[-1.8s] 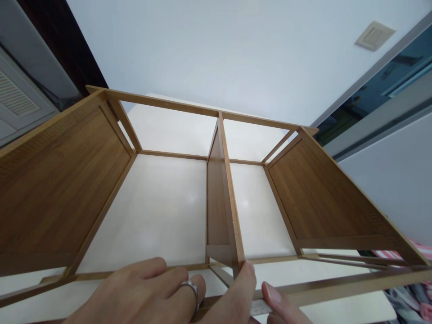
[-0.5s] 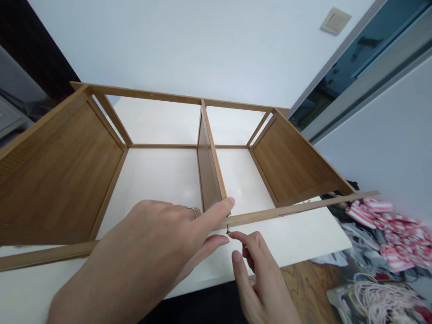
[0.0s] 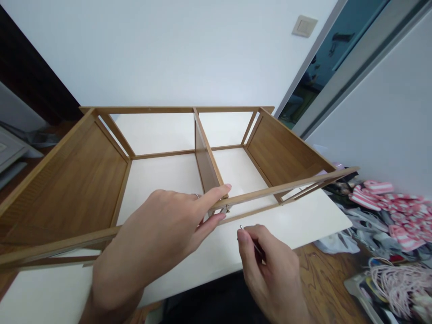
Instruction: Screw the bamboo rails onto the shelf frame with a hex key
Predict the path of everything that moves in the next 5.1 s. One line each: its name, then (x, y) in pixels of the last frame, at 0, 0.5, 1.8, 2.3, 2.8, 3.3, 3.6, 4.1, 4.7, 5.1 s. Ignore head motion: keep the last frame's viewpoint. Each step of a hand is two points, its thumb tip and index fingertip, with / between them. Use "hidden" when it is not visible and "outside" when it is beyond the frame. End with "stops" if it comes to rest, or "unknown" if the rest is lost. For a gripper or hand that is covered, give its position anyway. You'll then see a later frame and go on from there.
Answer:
silver L-shaped hex key: (251, 241) (249, 236) (231, 222) (230, 218) (229, 219) (232, 222) (216, 221) (212, 226) (236, 212) (239, 216)
right hand: (239, 233)/(237, 248) (246, 233)/(238, 218) (233, 227)/(229, 228) (232, 225)/(227, 227) (231, 224)/(226, 227) (230, 223)/(230, 214) (215, 231)/(223, 217) (228, 222)/(220, 215) (234, 217)/(232, 205) (228, 224)/(228, 215)

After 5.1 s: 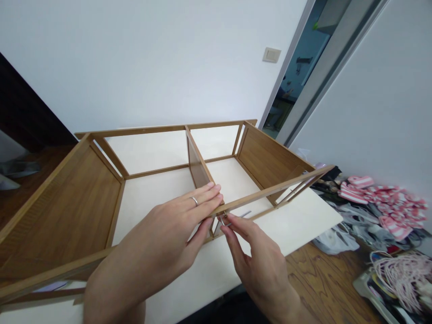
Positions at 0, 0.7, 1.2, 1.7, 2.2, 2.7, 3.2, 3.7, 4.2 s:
silver L-shaped hex key: (236, 219) (226, 221) (244, 215) (229, 217) (226, 217) (227, 217) (227, 218) (227, 220) (227, 221)
right hand: (227, 227)/(226, 219) (232, 229)/(225, 228) (243, 235)/(228, 221) (244, 235)/(233, 227) (238, 248)/(230, 231) (238, 248)/(231, 232) (240, 254)/(228, 232) (244, 242)/(231, 227) (233, 228)/(229, 222)

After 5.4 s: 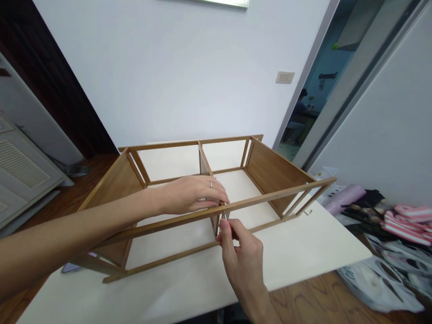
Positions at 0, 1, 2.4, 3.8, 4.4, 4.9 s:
left hand: (219, 204)/(230, 209) (198, 228)/(198, 229) (201, 212)/(202, 206) (212, 207)/(219, 192) (210, 205)/(219, 191) (210, 208)/(219, 188)
right hand: (223, 221)/(219, 237) (225, 212)/(214, 223) (227, 203)/(222, 226) (228, 218)/(230, 213) (217, 219)/(212, 221) (217, 218)/(217, 236)

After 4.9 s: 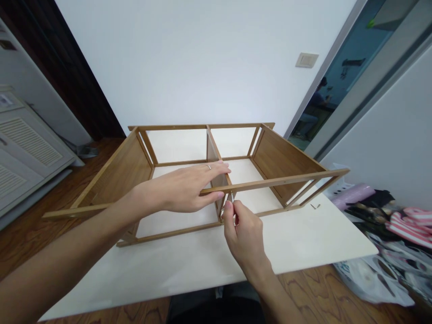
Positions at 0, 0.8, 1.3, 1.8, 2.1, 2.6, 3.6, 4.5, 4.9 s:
silver L-shaped hex key: (233, 199) (226, 205) (223, 204) (223, 200) (222, 198) (228, 192) (242, 200) (230, 196) (220, 205)
left hand: (221, 193)/(231, 174) (224, 191)/(231, 178) (226, 184)/(231, 179) (226, 182)/(230, 181) (219, 176)/(230, 178) (218, 176)/(230, 177) (227, 184)/(230, 179) stops
right hand: (229, 203)/(227, 220) (230, 201)/(224, 216) (233, 194)/(214, 214) (226, 195)/(210, 201) (217, 195)/(226, 205) (227, 191)/(231, 207) (234, 201)/(246, 200) (229, 201)/(217, 212) (233, 196)/(202, 207)

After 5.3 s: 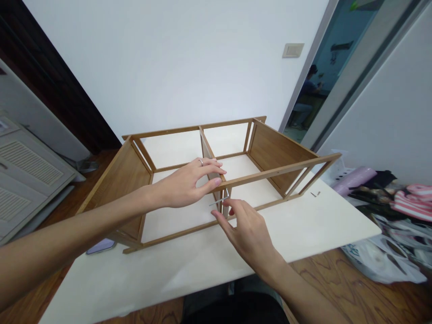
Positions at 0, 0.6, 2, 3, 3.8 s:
silver L-shaped hex key: (219, 201) hidden (228, 192) (237, 194) (222, 202)
left hand: (221, 181)/(225, 177) (214, 175)/(226, 174) (214, 175)/(227, 176) (218, 191)/(227, 176) (218, 190)/(227, 176)
right hand: (217, 212)/(223, 208) (215, 202)/(217, 206) (229, 181)/(231, 204) (234, 198)/(243, 197) (226, 195)/(219, 210)

